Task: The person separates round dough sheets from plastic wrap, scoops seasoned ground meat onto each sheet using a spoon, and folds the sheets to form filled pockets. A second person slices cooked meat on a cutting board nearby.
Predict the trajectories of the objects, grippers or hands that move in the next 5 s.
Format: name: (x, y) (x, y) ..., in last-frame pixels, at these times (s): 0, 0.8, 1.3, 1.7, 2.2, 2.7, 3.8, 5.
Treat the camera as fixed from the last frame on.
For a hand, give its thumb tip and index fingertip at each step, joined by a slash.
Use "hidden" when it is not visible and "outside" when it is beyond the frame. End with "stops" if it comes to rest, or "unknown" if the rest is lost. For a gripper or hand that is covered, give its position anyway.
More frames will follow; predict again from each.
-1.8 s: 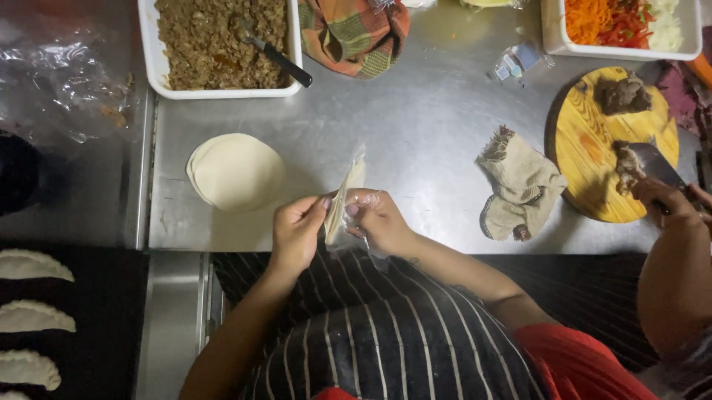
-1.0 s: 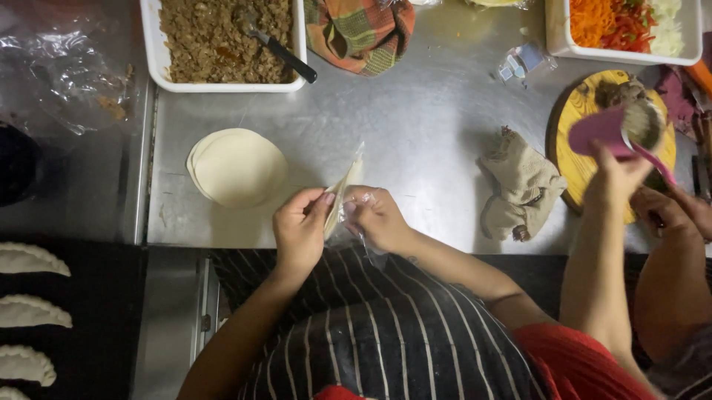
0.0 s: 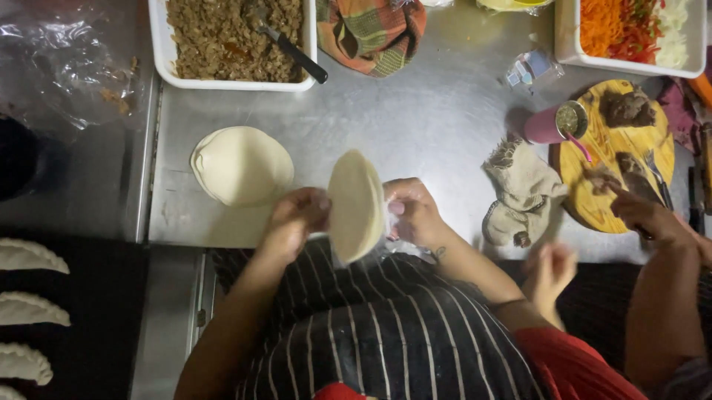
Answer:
round dough sheets, peeled down to one: (356, 206) (345, 195) (362, 177) (350, 192) (340, 191) (361, 202) (344, 172) (325, 221)
clear plastic wrap: (392, 233) (369, 226) (376, 231) (374, 231) (375, 226) (393, 228) (365, 228) (377, 244)
round dough sheet: hidden hidden hidden hidden (309, 172) (241, 163) stops
left hand: (329, 201)/(329, 193) (407, 284)/(410, 273) (354, 201)/(355, 173) (323, 179)/(328, 178) (313, 168)/(308, 168) (248, 168)/(218, 148) (317, 205)/(319, 197) (308, 187)/(302, 189)
right hand: (388, 205)/(384, 217) (363, 183)/(349, 201) (361, 200)/(362, 212) (361, 198)/(364, 209) (364, 204)/(363, 212) (371, 206)/(369, 213) (351, 189)/(340, 197) (354, 228)/(341, 232)

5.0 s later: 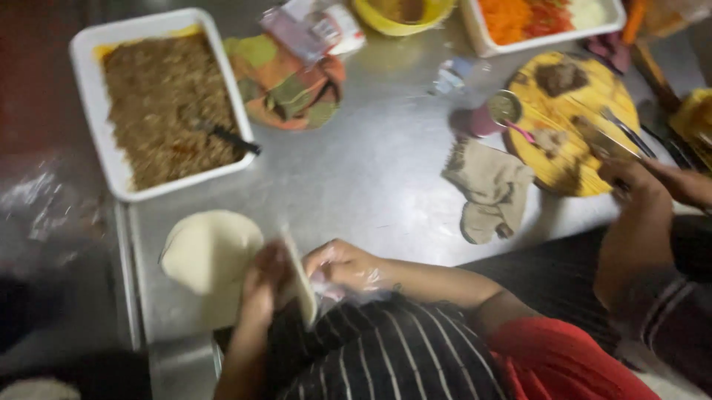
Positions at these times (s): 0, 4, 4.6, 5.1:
round dough sheets, peeled down to one: (298, 278) (285, 221) (305, 232) (311, 227)
clear plastic wrap: (343, 289) (305, 271) (342, 282) (332, 281)
left hand: (278, 249)/(278, 250) (333, 295)/(341, 287) (300, 258)/(299, 222) (295, 247)/(311, 257)
right hand: (317, 280)/(306, 288) (280, 245)/(270, 251) (314, 265)/(305, 273) (300, 259)/(298, 269)

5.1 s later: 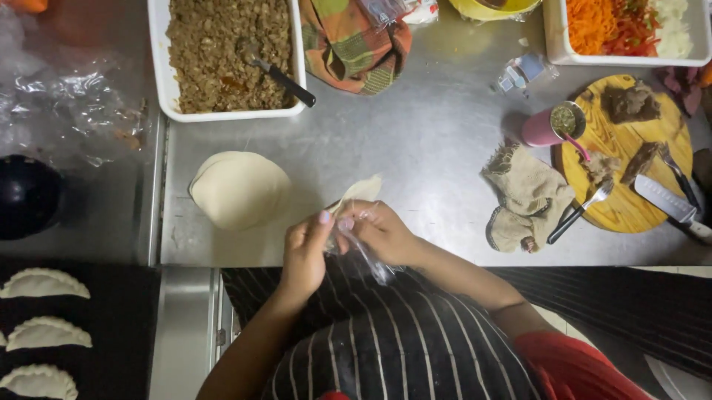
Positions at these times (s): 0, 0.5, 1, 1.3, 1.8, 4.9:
black-handled spoon: (277, 74) (277, 74) (277, 74) (277, 74) (277, 74) (284, 61)
round dough sheets, peeled down to one: (356, 194) (322, 206) (349, 219) (345, 218) (315, 205) (101, 312)
clear plastic wrap: (367, 253) (381, 240) (396, 245) (396, 243) (337, 219) hidden
round dough sheet: hidden (266, 191) (241, 179) stops
left hand: (335, 211)/(347, 225) (233, 177)/(240, 179) (317, 210)/(318, 207) (320, 216)/(315, 217) (378, 267)/(376, 261) (47, 316)/(84, 266)
right hand: (340, 224)/(335, 233) (361, 217)/(357, 225) (391, 217)/(379, 225) (382, 224)/(371, 231) (330, 212)/(326, 220) (297, 88)/(300, 46)

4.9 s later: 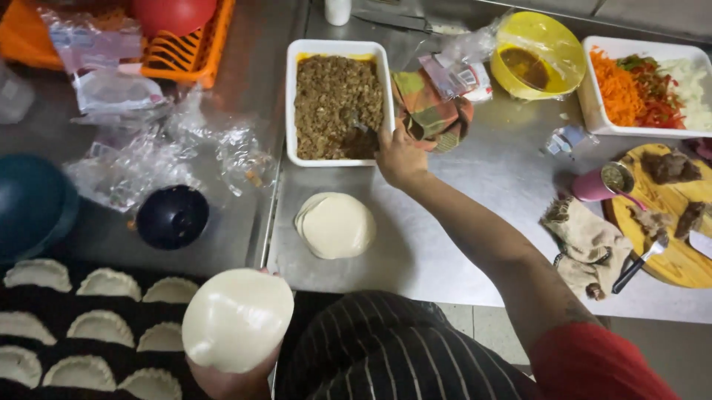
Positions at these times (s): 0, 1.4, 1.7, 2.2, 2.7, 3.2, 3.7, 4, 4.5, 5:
black-handled spoon: (372, 133) (348, 163) (365, 150) (345, 134) (368, 131) (377, 143) stops
round dough sheets, peeled down to one: (237, 319) (276, 172) (297, 143) (331, 111) (320, 121) (351, 155) (368, 164) (366, 158) (367, 183) (374, 186)
left hand: (202, 316)/(229, 278) (264, 173)/(287, 150) (280, 124)/(306, 109) (304, 82)/(332, 69) (295, 102)/(327, 91) (312, 138)/(350, 127) (328, 146)/(349, 134) (349, 152)/(354, 139) (373, 167)/(376, 152) (365, 177)/(363, 176)
right hand: (381, 153)/(386, 123) (359, 160)/(350, 165) (374, 153)/(368, 150) (381, 160)/(367, 144) (392, 153)/(387, 142) (369, 136)/(357, 124) (380, 152)/(372, 134) (380, 166)/(367, 139) (388, 152)/(383, 160) (394, 177)/(391, 172)

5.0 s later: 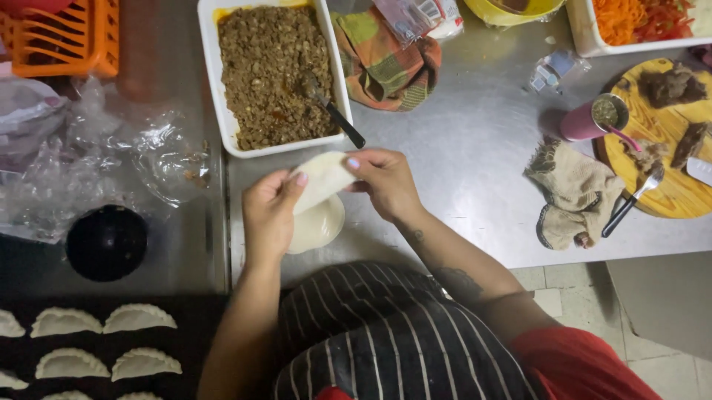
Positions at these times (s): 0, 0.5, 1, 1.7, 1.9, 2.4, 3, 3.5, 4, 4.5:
black-handled spoon: (333, 112) (333, 112) (333, 112) (333, 112) (333, 112) (333, 112) (333, 112) (325, 107) (319, 95) (335, 127)
round dough sheets, peeled down to one: (323, 180) (337, 198) (357, 193) (384, 149) (374, 152) (389, 146) (366, 154) stops
round dough sheet: (317, 226) (317, 226) (317, 226) (317, 226) (317, 226) (310, 213) (295, 247) (249, 256) (239, 246) (232, 228)
left hand: (308, 172)/(308, 169) (313, 196)/(314, 194) (324, 199)/(312, 177) (281, 197)/(275, 189) (284, 194)/(280, 185) (288, 200)/(288, 194) (259, 264)/(266, 235) (230, 242)/(268, 205) (224, 244)/(253, 212) (217, 231)/(243, 205)
right hand: (345, 163)/(342, 156) (346, 192)/(345, 176) (370, 184)/(368, 181) (374, 175)/(372, 152) (381, 164)/(376, 145) (367, 177)/(360, 160) (310, 229)/(309, 219) (338, 134)/(334, 104) (348, 99)/(347, 93) (347, 126)/(340, 125)

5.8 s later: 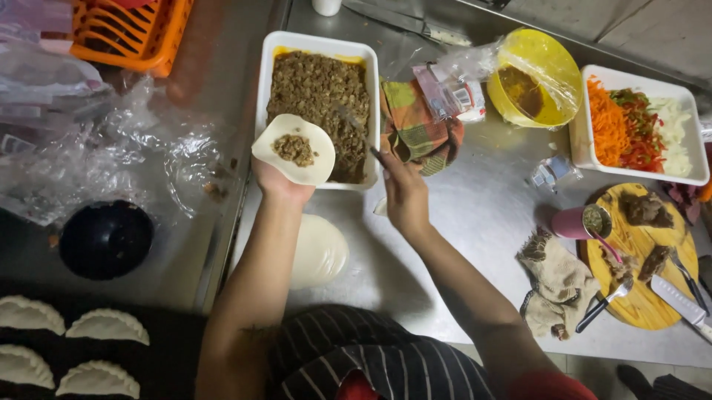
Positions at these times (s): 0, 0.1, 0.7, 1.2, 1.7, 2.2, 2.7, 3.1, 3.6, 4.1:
black-handled spoon: (365, 140) (367, 148) (357, 154) (349, 159) (341, 151) (343, 172) (321, 192) (360, 168) (365, 179) (365, 179)
round dough sheet: (294, 150) (295, 157) (319, 206) (236, 209) (243, 198) (269, 183) (290, 171) (298, 193) (340, 221) (343, 222)
left hand: (266, 133)/(289, 117) (267, 142)/(291, 125) (281, 184)/(312, 176) (204, 197)/(225, 177) (214, 188)/(235, 168) (236, 172)/(258, 153) (257, 158)/(279, 141) (269, 173)/(292, 158) (292, 203)/(323, 185) (341, 237)/(337, 206)
right hand: (384, 175)/(380, 154) (388, 174)/(384, 158) (362, 171)/(345, 158) (372, 177)/(371, 165) (350, 163)/(351, 157) (362, 191)/(361, 174) (353, 222)/(342, 207) (374, 184)/(373, 168) (363, 203)/(353, 187) (379, 217)/(358, 199)

